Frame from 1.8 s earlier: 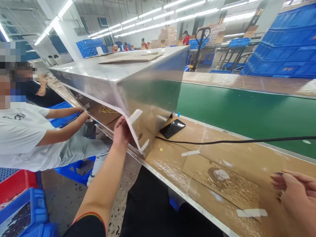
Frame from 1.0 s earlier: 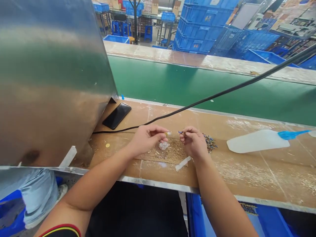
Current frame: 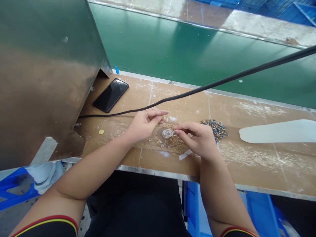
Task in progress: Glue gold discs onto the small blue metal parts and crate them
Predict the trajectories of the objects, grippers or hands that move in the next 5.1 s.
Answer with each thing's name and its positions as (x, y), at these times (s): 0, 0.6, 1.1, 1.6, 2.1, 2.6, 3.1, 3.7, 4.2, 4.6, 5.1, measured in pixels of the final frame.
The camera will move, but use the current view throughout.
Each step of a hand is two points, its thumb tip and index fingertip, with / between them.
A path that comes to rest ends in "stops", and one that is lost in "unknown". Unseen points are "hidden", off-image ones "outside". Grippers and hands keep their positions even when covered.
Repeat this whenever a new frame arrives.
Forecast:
small gold disc: (163, 118) (165, 119) (164, 117) (162, 115) (160, 114) (164, 114) (168, 119) (167, 120) (170, 118) stops
small blue metal part: (173, 130) (171, 133) (171, 133) (176, 134) (174, 135) (175, 135) (172, 124) (177, 121) (174, 122) stops
left hand: (161, 117)/(170, 114) (164, 120)/(167, 116) (162, 118)/(168, 114) (162, 114)/(164, 113) (161, 114)/(166, 110) (164, 115)/(164, 114) (171, 118)/(168, 120) (169, 123)/(169, 123) (173, 120)/(170, 118) (175, 122)/(172, 121) (175, 124)/(173, 120)
right hand: (176, 130)/(174, 132) (178, 134)/(172, 136) (177, 135)/(170, 137) (184, 134)/(179, 137) (181, 136)/(177, 140) (182, 135)/(177, 139) (177, 128)/(172, 128) (180, 124)/(178, 122) (177, 127)/(174, 123) stops

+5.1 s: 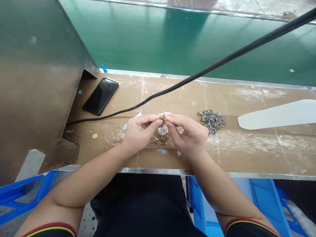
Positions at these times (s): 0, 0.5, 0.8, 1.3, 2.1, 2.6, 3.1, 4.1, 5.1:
small gold disc: (162, 117) (163, 116) (163, 116) (163, 119) (164, 121) (166, 124) (158, 113) stops
small blue metal part: (164, 118) (165, 118) (165, 118) (166, 120) (167, 122) (170, 125) (171, 129) (165, 129) (170, 131)
left hand: (167, 121)/(166, 116) (166, 120)/(166, 115) (165, 120)/(165, 116) (168, 126)/(168, 116) (169, 125)/(168, 118) (172, 129)/(171, 123) (163, 118)/(161, 110) (159, 114)/(160, 111) (162, 116)/(160, 113)
right hand: (169, 122)/(164, 120) (169, 121)/(164, 121) (168, 121)/(165, 120) (172, 123)/(166, 125) (174, 124)/(169, 125) (177, 126)/(172, 128) (178, 129)/(174, 132) (172, 130)/(167, 133) (176, 131)/(172, 135)

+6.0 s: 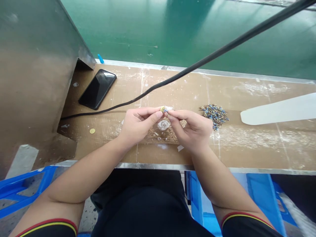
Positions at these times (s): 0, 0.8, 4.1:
right hand: (170, 116)/(165, 115) (174, 117)/(168, 116) (211, 168)/(210, 171)

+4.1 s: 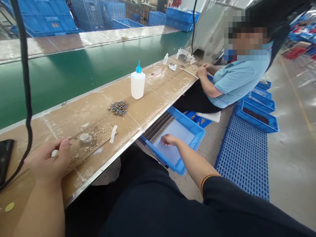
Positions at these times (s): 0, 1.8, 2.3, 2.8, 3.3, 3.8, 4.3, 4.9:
small gold disc: hidden hidden hidden hidden (19, 139) hidden hidden (65, 137)
small blue metal part: hidden hidden hidden hidden (73, 126) (78, 138) (79, 144) (75, 142)

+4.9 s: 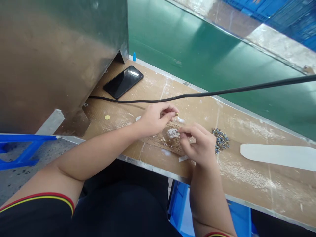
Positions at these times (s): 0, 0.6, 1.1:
small gold disc: (176, 115) (182, 117) (182, 117)
small blue metal part: (179, 132) (185, 120) (184, 119)
left hand: (174, 114)/(177, 115) (184, 118)/(180, 118) (188, 120)/(182, 119)
right hand: (184, 133)/(178, 134) (189, 126)/(185, 122) (186, 124)/(184, 121)

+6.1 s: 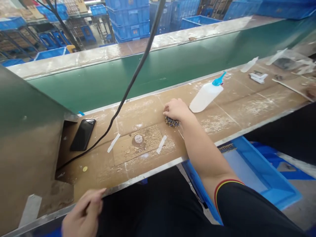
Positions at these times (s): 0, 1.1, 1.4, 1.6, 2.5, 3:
small blue metal part: hidden (138, 127) (136, 138) stops
left hand: (110, 181)/(110, 187) (130, 130)/(130, 124) (130, 129)/(130, 129) (126, 127)/(128, 129) stops
right hand: (164, 113)/(165, 112) (137, 128)/(138, 129) (138, 136)/(138, 139) stops

